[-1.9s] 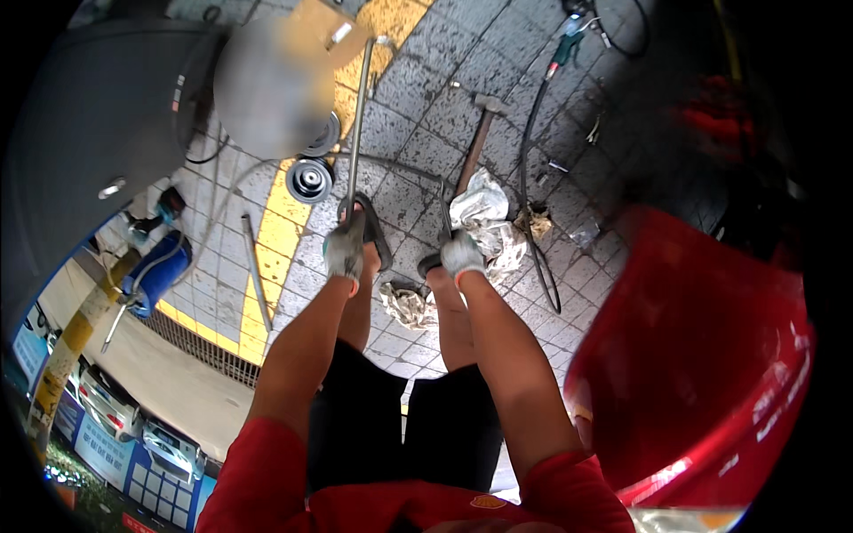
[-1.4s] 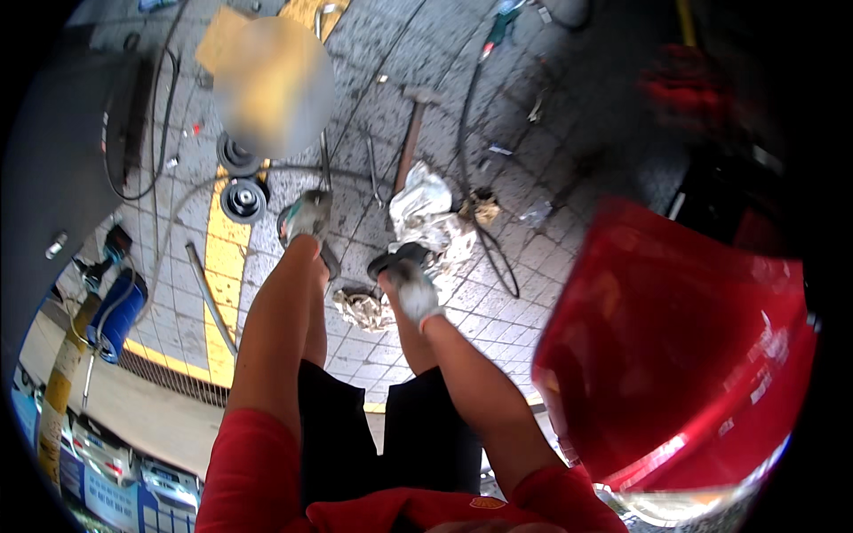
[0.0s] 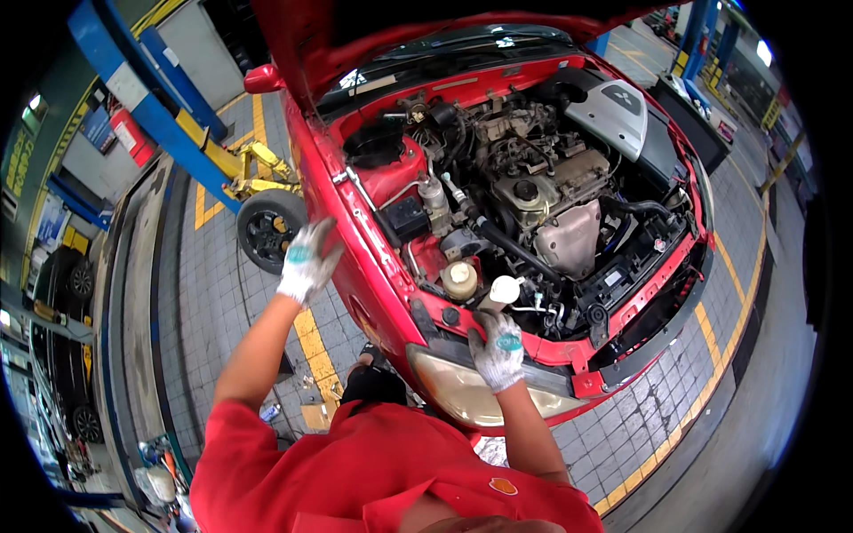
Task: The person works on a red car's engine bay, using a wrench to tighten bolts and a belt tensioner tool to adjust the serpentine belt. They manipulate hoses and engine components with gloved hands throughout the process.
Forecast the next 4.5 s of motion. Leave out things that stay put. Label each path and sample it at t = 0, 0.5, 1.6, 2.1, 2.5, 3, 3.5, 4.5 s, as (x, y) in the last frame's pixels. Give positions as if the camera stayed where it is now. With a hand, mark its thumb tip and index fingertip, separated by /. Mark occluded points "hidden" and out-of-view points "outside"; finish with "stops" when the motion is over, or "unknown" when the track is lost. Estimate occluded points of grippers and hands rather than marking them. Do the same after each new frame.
black plastic timing belt cover: (375, 144) (384, 136) (515, 196) (499, 210) (501, 219) stops
left hand: (342, 247)/(333, 220) (371, 161)/(379, 151) (472, 175)/(472, 176) (498, 172)/(506, 175) (488, 186)/(494, 189) (478, 205)/(496, 197) (481, 208)/(495, 197) (481, 208)/(487, 193)
right hand: (475, 333)/(481, 316) (503, 338)/(515, 325) (536, 219)/(537, 215) (525, 236)/(528, 228) (523, 247)/(517, 242) (517, 248)/(529, 240) (516, 243)/(525, 238) (520, 246)/(526, 256)

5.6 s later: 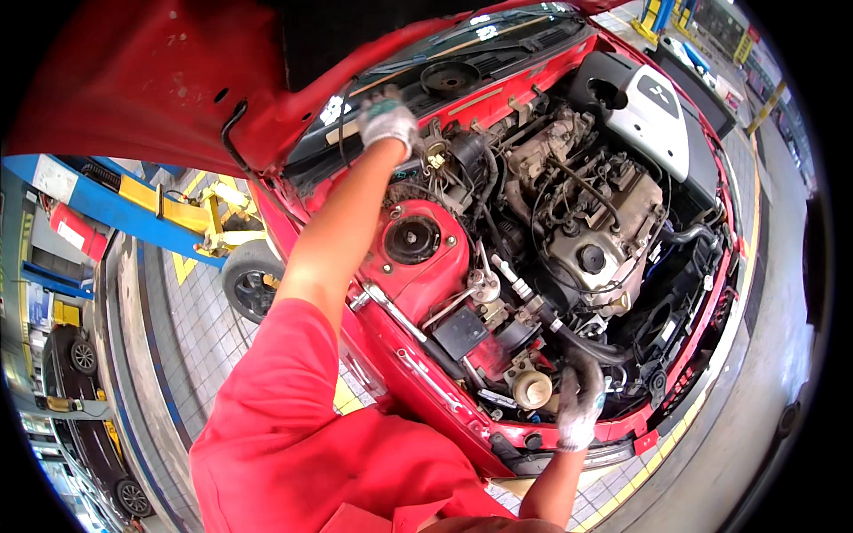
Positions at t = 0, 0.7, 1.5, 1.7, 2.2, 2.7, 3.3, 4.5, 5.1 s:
pale wooden block: (348, 129) (449, 70) (455, 72) (455, 72) (455, 72) (455, 72) hidden hidden hidden
left hand: (393, 126)/(388, 103) (465, 73)/(462, 53) (305, 200)/(307, 182) (320, 157)/(328, 140) (334, 144)/(330, 138) (335, 320)/(331, 305) (419, 470)/(435, 464) (428, 477)/(437, 465) (443, 469)/(444, 464)
right hand: (570, 372)/(570, 355) (546, 392)/(545, 382) (526, 414)/(530, 399) (526, 430)/(526, 417) (521, 453)/(523, 440) (473, 442)/(467, 429) (435, 476)/(439, 469) (439, 481)/(442, 476) (446, 480)/(453, 476)

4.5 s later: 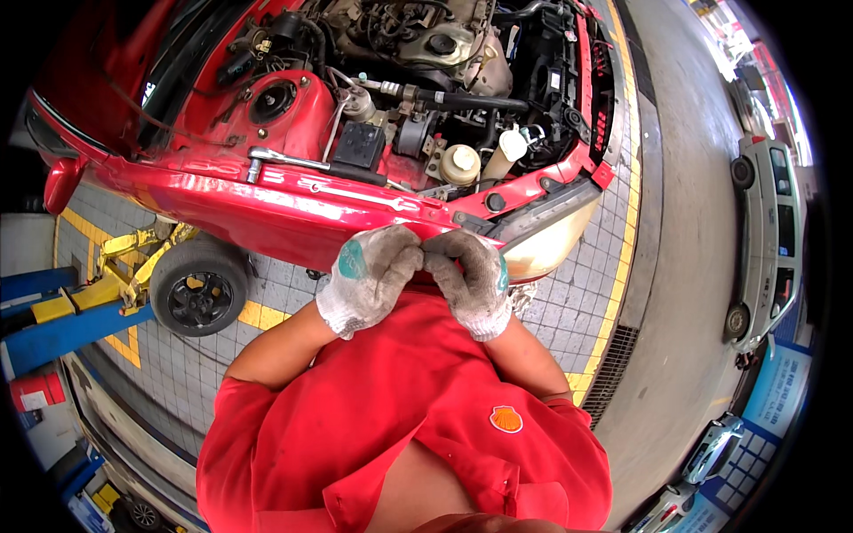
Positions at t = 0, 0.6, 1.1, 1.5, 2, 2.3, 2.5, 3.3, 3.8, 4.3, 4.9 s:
small metal bolts: (422, 249) (429, 238) (433, 227) (435, 234) (437, 242) (438, 238) (439, 238) (438, 235) (440, 233) (444, 221) (436, 225)
left hand: (416, 263)/(416, 247) (421, 236)/(421, 239) (429, 233)/(426, 231) (430, 223)/(427, 227) (428, 219)/(423, 240) (428, 222)/(432, 228) (429, 223)/(429, 229) (427, 217)/(427, 235) (426, 234)/(439, 213) (434, 221)/(434, 215) (439, 234)/(434, 209)
right hand: (430, 262)/(428, 252) (436, 253)/(436, 239) (438, 247)/(439, 233) (438, 246)/(439, 232) (439, 251)/(439, 236) (432, 253)/(438, 234) (434, 252)/(441, 238) (438, 243)/(442, 235) (442, 249)/(442, 241) (448, 233)/(447, 227) (451, 231)/(450, 224)

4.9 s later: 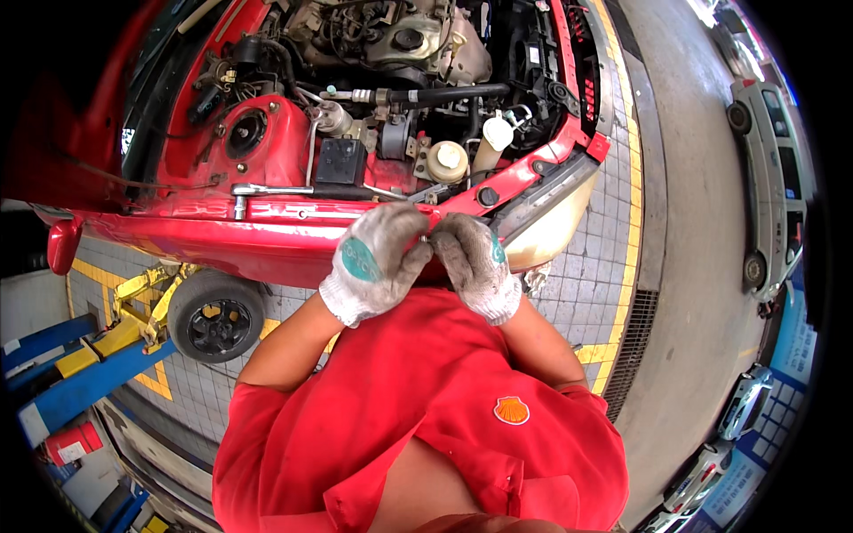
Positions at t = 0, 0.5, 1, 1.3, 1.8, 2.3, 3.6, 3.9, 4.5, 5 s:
left hand: (429, 248)/(421, 222) (425, 252)/(426, 226) (431, 245)/(420, 231) (435, 237)/(423, 222) (428, 237)/(417, 230) (424, 254)/(410, 232) (414, 217)/(415, 262) (424, 236)/(422, 252) (423, 253)/(413, 247) (421, 250)/(414, 240)

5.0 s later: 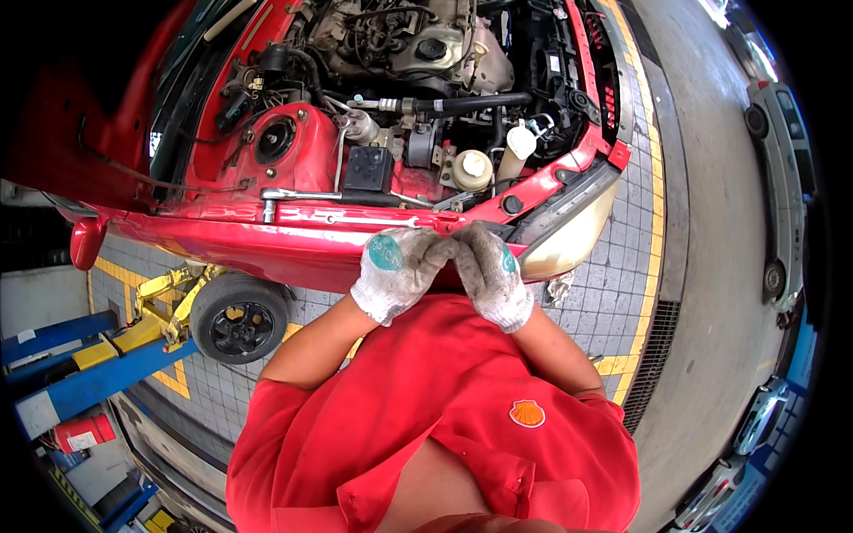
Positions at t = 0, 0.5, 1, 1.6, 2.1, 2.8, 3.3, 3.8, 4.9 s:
small metal bolts: hidden hidden hidden hidden hidden (446, 234) (445, 231) (454, 238) (462, 245)
left hand: (446, 256)/(439, 246) (451, 250)/(439, 246) (456, 239)/(445, 228) (448, 247)/(442, 233) (439, 245)/(437, 239) (446, 241)/(443, 228) (431, 219)/(439, 217) (440, 226)/(449, 214) (448, 239)/(452, 225)
right hand: (461, 251)/(455, 242) (463, 248)/(457, 239) (465, 242)/(461, 237) (464, 240)/(461, 233) (456, 249)/(452, 235) (461, 238)/(460, 229) (465, 239)/(462, 229) (471, 258)/(467, 234) (558, 273)/(552, 249)

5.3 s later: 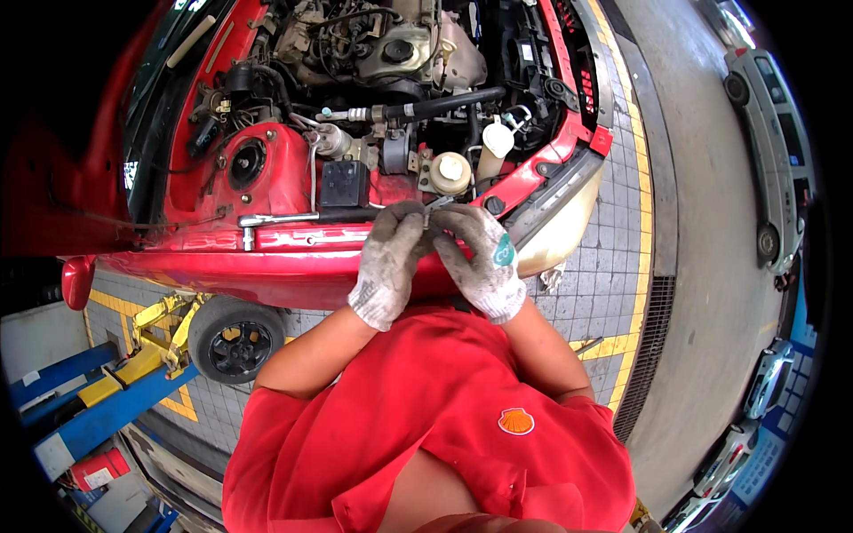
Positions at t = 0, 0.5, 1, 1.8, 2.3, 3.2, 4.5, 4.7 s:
small metal bolts: (428, 224) (413, 167) hidden hidden hidden hidden hidden hidden
left hand: (415, 218)/(422, 208) (397, 173)/(407, 168) (420, 190)/(421, 173) (418, 179)/(417, 170) (417, 181)/(416, 176) (399, 89)/(381, 82) (413, 95)/(361, 84) (410, 96)/(357, 82)
right hand: (440, 246)/(441, 220) (427, 176)/(431, 167) (441, 131)/(447, 130) (428, 111)/(431, 102) (426, 96)/(428, 104) (415, 100)/(420, 108) stops

